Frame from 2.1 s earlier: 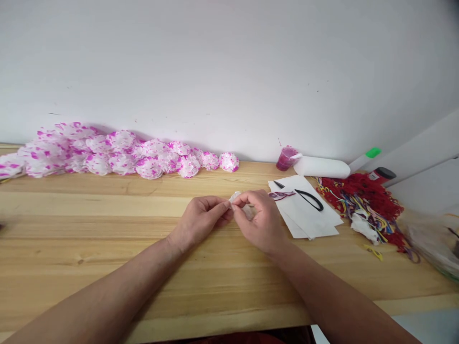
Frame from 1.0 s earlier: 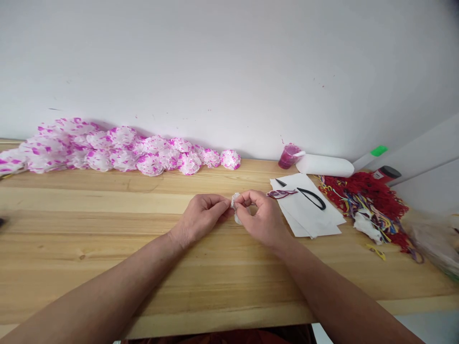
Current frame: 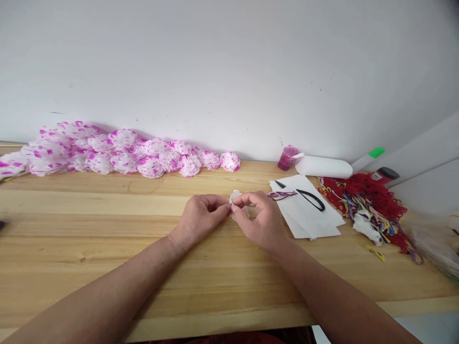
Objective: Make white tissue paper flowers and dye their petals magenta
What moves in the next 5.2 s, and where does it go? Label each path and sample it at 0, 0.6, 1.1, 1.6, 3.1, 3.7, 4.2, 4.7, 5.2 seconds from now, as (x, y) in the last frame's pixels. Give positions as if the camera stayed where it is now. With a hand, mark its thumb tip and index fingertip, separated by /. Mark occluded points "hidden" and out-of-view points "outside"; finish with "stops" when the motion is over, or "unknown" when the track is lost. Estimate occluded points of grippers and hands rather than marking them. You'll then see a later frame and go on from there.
left hand: (234, 206)/(234, 212) (233, 205)/(232, 207) (230, 196)/(224, 202) (231, 200)/(226, 203) (222, 207)/(232, 205) (229, 209)/(236, 207) stops

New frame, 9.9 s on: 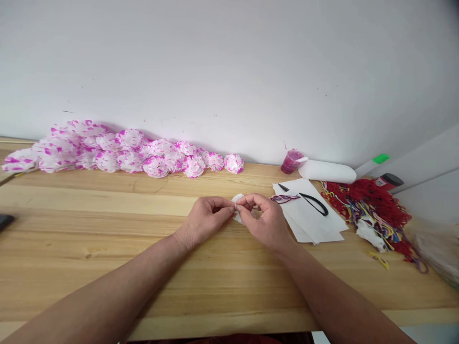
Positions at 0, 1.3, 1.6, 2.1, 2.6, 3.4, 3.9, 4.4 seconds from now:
left hand: (238, 208)/(239, 214) (239, 208)/(239, 214) (236, 204)/(238, 208) (234, 201)/(232, 207) (234, 202)/(231, 207) (233, 200)/(227, 205) (230, 198)/(225, 201) (234, 199)/(227, 196)
right hand: (239, 207)/(237, 207) (240, 205)/(238, 207) (241, 207)/(240, 207) (244, 207)/(244, 210) (241, 205)/(244, 209) (241, 202)/(248, 210) (240, 212)/(244, 216) (241, 205)/(244, 210)

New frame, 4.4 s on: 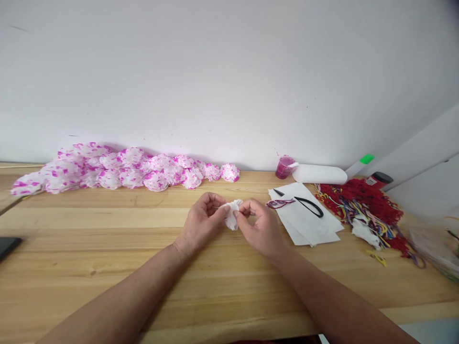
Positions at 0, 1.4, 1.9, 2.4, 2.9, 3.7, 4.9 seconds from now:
white tissue paper flower: (232, 214) (230, 215) (229, 217) (229, 215) (227, 215) (238, 205) (237, 206)
left hand: (231, 207)/(224, 205) (230, 207)/(223, 211) (233, 206)/(227, 208) (229, 204)/(224, 209) (227, 200)/(223, 207) (234, 209)/(233, 203) (229, 203)/(229, 209)
right hand: (238, 212)/(241, 217) (234, 216)/(238, 215) (239, 218)/(239, 224) (237, 215)/(241, 221) (236, 213)/(238, 216) (245, 200)/(248, 204) (243, 202)/(249, 206)

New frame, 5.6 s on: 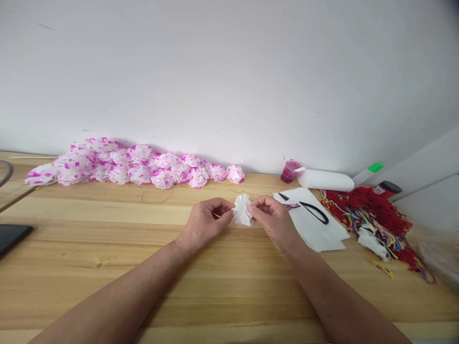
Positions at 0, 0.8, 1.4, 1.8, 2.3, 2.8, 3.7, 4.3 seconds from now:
white tissue paper flower: (242, 209) (239, 208) (240, 209) (240, 211) (239, 212) (236, 212) (238, 216) (234, 217)
left hand: (234, 213)/(235, 212) (233, 213)/(231, 216) (234, 214)/(230, 218) (241, 216)/(233, 214) (236, 210)/(229, 215) (232, 206)/(224, 211) (237, 210)/(229, 214) (234, 207)/(224, 212)
right hand: (248, 206)/(251, 211) (245, 215)/(248, 215) (245, 215)/(247, 212) (244, 217)/(244, 218) (242, 215)/(243, 217) (242, 219)/(246, 225) (240, 216)/(244, 216) (243, 217)/(242, 221)

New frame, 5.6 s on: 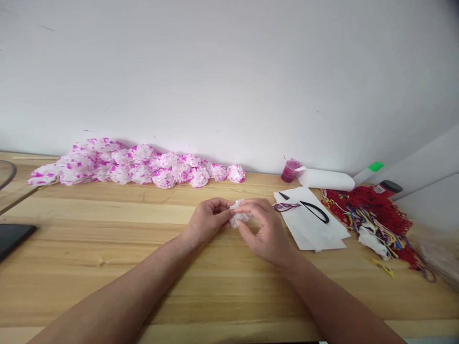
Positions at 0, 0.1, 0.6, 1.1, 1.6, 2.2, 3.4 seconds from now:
left hand: (240, 209)/(235, 210) (239, 209)/(234, 212) (238, 208)/(236, 212) (240, 214)/(239, 207) (241, 211)/(240, 219) stops
right hand: (243, 220)/(237, 213) (246, 215)/(240, 215) (246, 222)/(241, 220) (247, 213)/(246, 215) stops

